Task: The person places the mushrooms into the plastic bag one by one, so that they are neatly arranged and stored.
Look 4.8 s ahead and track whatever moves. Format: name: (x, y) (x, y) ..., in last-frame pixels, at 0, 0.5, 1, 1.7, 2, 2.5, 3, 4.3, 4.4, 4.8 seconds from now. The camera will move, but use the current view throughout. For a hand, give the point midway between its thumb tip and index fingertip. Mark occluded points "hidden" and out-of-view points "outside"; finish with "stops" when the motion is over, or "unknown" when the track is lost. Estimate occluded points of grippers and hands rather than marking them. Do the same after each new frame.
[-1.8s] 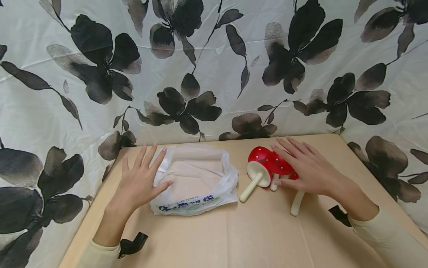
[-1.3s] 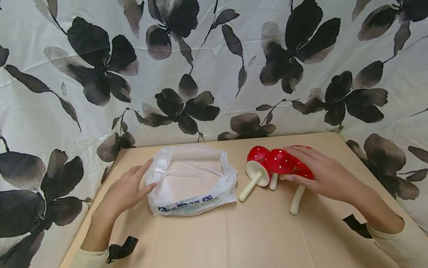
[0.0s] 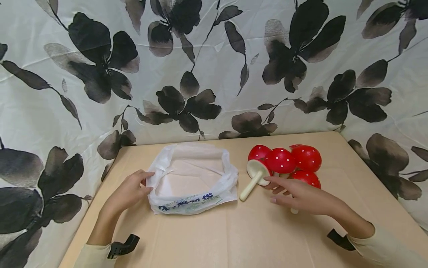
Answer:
red-capped toy mushroom: (257, 176) (257, 176) (257, 176) (253, 174) (252, 170) (252, 161) (258, 153) (255, 143) (254, 143) (245, 138)
right hand: (267, 193) (255, 193) (250, 190) (253, 187) (254, 185) (258, 176) (260, 168) (259, 154) (258, 153) (249, 147)

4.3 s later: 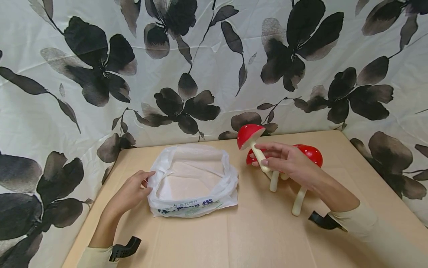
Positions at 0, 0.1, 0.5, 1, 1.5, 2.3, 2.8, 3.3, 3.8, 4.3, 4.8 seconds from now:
red-capped toy mushroom: (253, 144) (252, 144) (244, 139) (229, 139) (217, 139) (191, 148) (175, 150) (171, 157) (171, 160) (171, 162) (171, 166)
right hand: (259, 155) (257, 154) (248, 148) (235, 148) (220, 146) (188, 157) (171, 160) (166, 166) (165, 170) (165, 174) (165, 179)

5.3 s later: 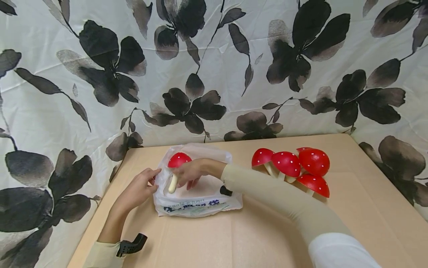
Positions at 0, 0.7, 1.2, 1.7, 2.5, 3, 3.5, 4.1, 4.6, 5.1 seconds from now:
right hand: (172, 180) (177, 180) (180, 174) (196, 174) (233, 166) (259, 162) (274, 167) (287, 175) (297, 184) (307, 197)

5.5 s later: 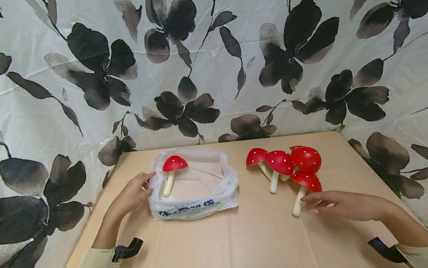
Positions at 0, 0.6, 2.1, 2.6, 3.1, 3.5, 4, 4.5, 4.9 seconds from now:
red-capped toy mushroom: (304, 188) (304, 188) (317, 190) (321, 186) (315, 165) (311, 158) (303, 155) (289, 150) (278, 147)
right hand: (309, 209) (301, 208) (326, 198) (330, 189) (325, 168) (321, 164) (312, 161) (297, 159) (284, 155)

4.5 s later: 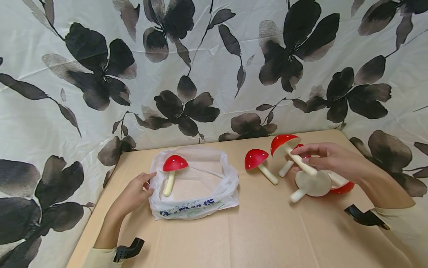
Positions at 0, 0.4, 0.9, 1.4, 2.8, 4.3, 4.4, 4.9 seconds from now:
red-capped toy mushroom: (290, 150) (278, 146) (264, 145) (250, 144) (207, 148) (195, 156) stops
right hand: (298, 159) (285, 155) (269, 150) (253, 150) (207, 153) (193, 163) stops

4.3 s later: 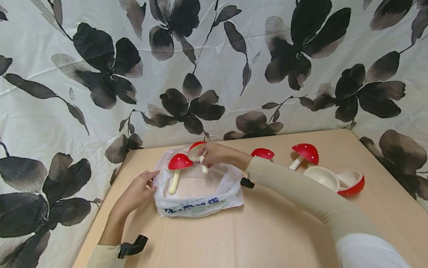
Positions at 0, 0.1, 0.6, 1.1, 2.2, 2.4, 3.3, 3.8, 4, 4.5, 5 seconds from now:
red-capped toy mushroom: (200, 155) (198, 154) (198, 155) (200, 158) (201, 157) (202, 159) (198, 165) stops
right hand: (198, 161) (197, 161) (196, 164) (198, 167) (195, 168) (198, 169) (193, 176) (195, 173) (196, 174) (201, 175) (212, 176)

